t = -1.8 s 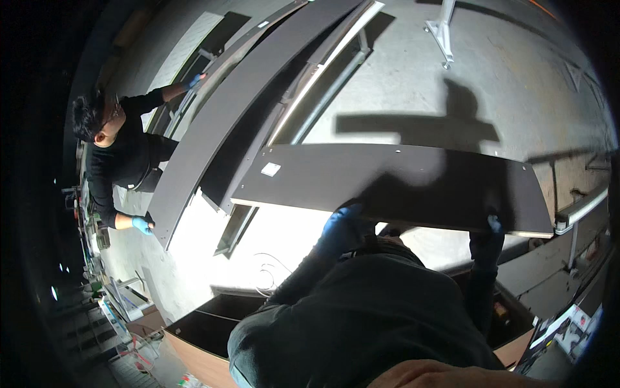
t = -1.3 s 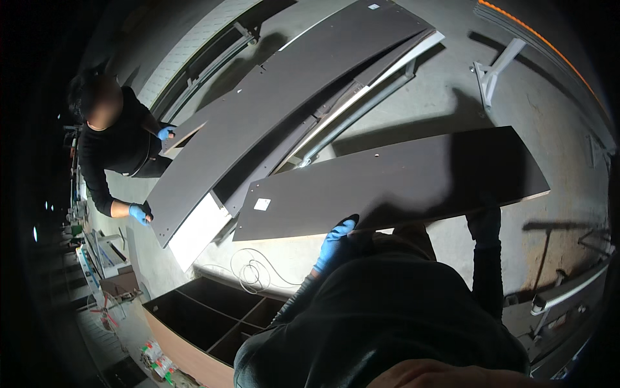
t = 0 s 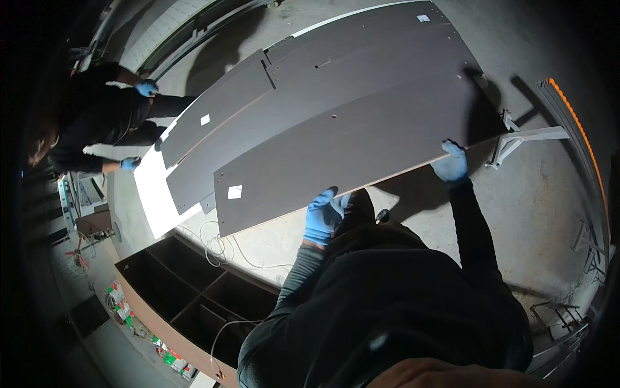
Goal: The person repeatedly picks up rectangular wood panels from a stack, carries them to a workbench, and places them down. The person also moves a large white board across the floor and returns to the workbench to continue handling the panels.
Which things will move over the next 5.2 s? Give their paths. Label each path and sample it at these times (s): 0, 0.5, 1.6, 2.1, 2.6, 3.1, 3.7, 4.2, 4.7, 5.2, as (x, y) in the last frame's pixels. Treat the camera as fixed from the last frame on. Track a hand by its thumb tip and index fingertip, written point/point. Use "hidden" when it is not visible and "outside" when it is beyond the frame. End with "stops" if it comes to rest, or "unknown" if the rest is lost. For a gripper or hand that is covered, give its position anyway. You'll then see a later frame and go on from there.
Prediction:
long dark gray wood panel: (351, 149) (354, 70) hidden hidden (361, 33) stops
small dark gray panel with colorful stickers: hidden hidden outside outside outside outside (233, 186) (243, 119) (240, 112) (240, 112)
left hand: (342, 195)/(341, 189) (352, 116)/(345, 116) (450, 314)/(448, 315) outside outside outside (263, 206)/(264, 200) (272, 132)/(275, 131) (281, 143)/(290, 152) (279, 255)/(279, 253)
right hand: (445, 144)/(441, 137) (418, 76)/(416, 72) (396, 366)/(392, 363) outside outside outside/(333, 387) (327, 155)/(327, 146) (368, 194)/(370, 196) (342, 203)/(346, 205) (353, 276)/(357, 277)

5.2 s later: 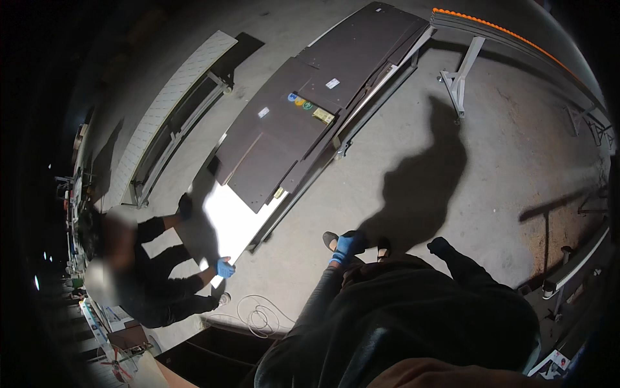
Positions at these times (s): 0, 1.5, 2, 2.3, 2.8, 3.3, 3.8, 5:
left hand: (361, 241)/(359, 241) outside outside outside outside outside outside outside
right hand: (425, 248)/(429, 249) outside outside outside outside outside outside (129, 381)/(130, 379)

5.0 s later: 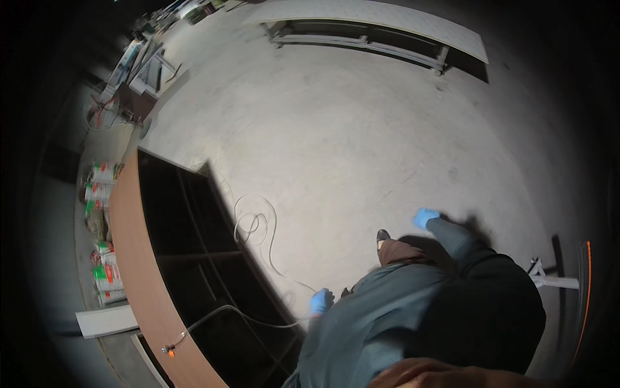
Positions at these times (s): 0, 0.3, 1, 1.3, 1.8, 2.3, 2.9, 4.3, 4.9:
wheeled cart topped with large white printed board: (378, 15) (378, 15) (378, 15) (378, 15) (378, 15) (446, 19) (455, 21) (442, 22) (436, 30)
left hand: (335, 290)/(332, 290) (354, 205)/(355, 207) (453, 78)/(452, 80) (476, 79)/(477, 79) (490, 61)/(486, 70) (489, 61)/(488, 67) (493, 61)/(492, 66) (500, 65)/(503, 73) (501, 65)/(504, 73)
right hand: (412, 218)/(418, 218) (456, 192)/(459, 194) (503, 159)/(505, 161) (522, 130)/(524, 134) (525, 88)/(524, 90) (524, 77)/(524, 79) (509, 53)/(506, 52) (492, 37)/(489, 31) (488, 34)/(484, 28)

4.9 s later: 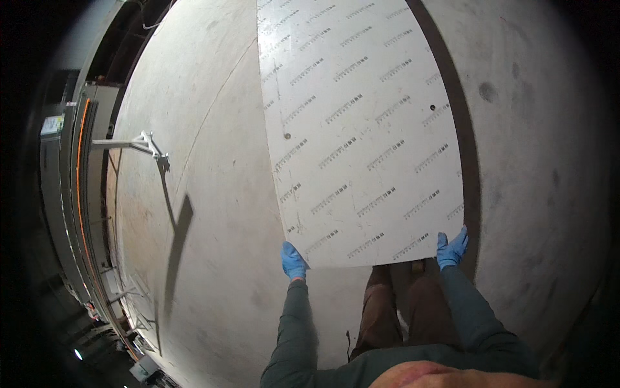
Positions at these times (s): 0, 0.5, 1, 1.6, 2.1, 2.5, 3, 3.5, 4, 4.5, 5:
wheeled cart topped with large white printed board: (341, 63) (309, 20) (287, 6) (279, 16) (291, 11) (317, 15) (343, 42) (360, 67) (424, 147) (431, 252) (439, 269)
left hand: (287, 241)/(290, 244) (301, 217)/(305, 222) (335, 189)/(338, 193) (335, 188)/(342, 192) (322, 186)/(327, 188) (312, 187)/(315, 188) (307, 193)/(312, 193) (302, 207)/(302, 206) (288, 205)/(285, 204) (314, 240)/(315, 242) (324, 258)/(325, 256)
right hand: (440, 233)/(466, 225) (449, 181)/(470, 169) (455, 119)/(470, 106) (450, 109)/(465, 97) (444, 120)/(463, 110) (443, 139)/(463, 131) (430, 179)/(427, 177) (405, 210)/(396, 204) (382, 232)/(371, 223) (405, 281)/(403, 285) (421, 287)/(427, 288)

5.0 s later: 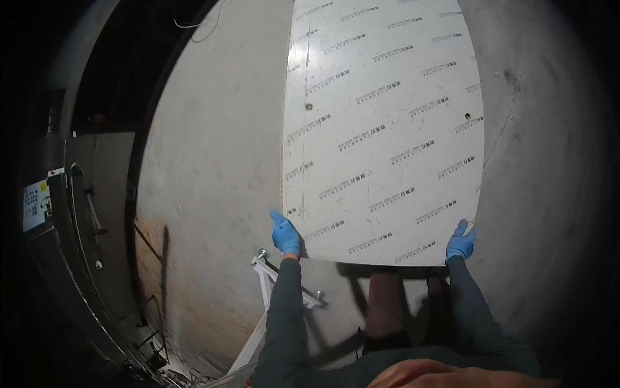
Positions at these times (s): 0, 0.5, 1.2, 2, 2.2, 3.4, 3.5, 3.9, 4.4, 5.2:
wheeled cart topped with large white printed board: (383, 47) (393, 52) (390, 25) (389, 77) (392, 100) (425, 128) (275, 253) stops
left hand: (276, 213)/(288, 222) (292, 230)/(301, 243) (298, 239)/(308, 251) (319, 240)/(330, 246) (326, 242)/(334, 251) (367, 285)/(350, 277) (351, 335)/(330, 321) (270, 387)/(263, 379) (286, 387)/(285, 387) (241, 283)/(245, 285)
right hand: (464, 220)/(475, 222) (476, 239)/(483, 240) (483, 236)/(491, 236) (498, 208)/(505, 211) (499, 211)/(502, 220) (455, 240)/(464, 218) (430, 254)/(435, 233) (401, 277)/(412, 261) (388, 232)/(392, 219) (244, 132)/(252, 133)

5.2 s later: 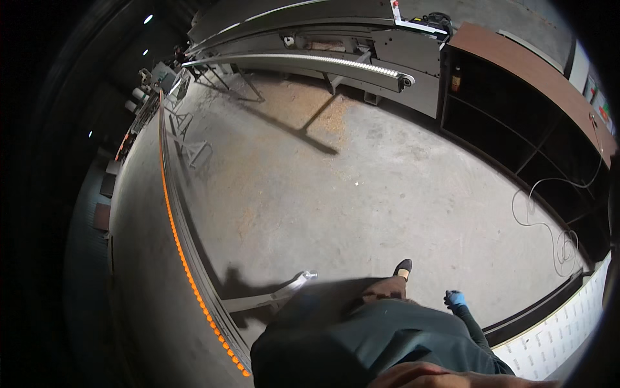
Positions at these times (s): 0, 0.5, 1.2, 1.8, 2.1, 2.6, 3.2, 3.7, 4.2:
left hand: (331, 297)/(328, 296) (434, 174)/(431, 177) (444, 180)/(439, 182) (462, 116)/(463, 119) (462, 123)/(459, 128) (391, 80)/(375, 84) stops
right hand: (446, 290)/(444, 294) (482, 279)/(484, 281) (504, 133)/(504, 137) (522, 73)/(526, 71) (492, 63)/(494, 58) (477, 59)/(480, 54) unknown

